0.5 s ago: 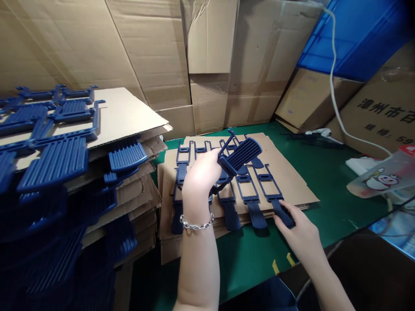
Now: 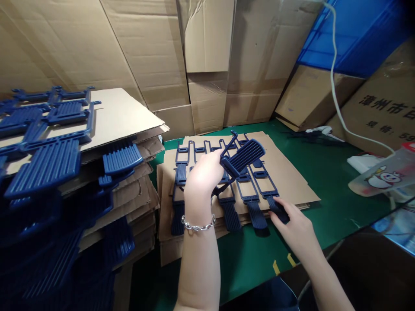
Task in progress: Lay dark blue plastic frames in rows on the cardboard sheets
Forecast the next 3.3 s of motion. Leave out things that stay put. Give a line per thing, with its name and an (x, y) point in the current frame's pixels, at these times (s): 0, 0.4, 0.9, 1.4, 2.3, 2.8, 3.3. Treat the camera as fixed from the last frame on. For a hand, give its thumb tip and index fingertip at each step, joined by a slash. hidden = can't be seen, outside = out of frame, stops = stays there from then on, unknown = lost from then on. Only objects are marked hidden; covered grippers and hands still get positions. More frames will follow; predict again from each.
dark blue plastic frame with ribbed paddle: (235, 162) (238, 163) (239, 163) (296, 189) (298, 179) (285, 169) (267, 151)
dark blue plastic frame with ribbed paddle: (222, 184) (224, 185) (225, 186) (225, 173) (225, 145) (216, 130) (216, 150)
left hand: (220, 161)/(230, 154) (222, 161)/(231, 153) (220, 165)/(235, 157) (262, 182)/(271, 185) (225, 141)/(227, 148) (215, 124)/(215, 122) (217, 135)/(217, 134)
right hand: (274, 211)/(274, 198) (276, 208)/(278, 197) (270, 209)/(272, 198) (320, 191)/(313, 183) (317, 200)/(315, 193) (293, 186)/(290, 180) (276, 163)/(273, 157)

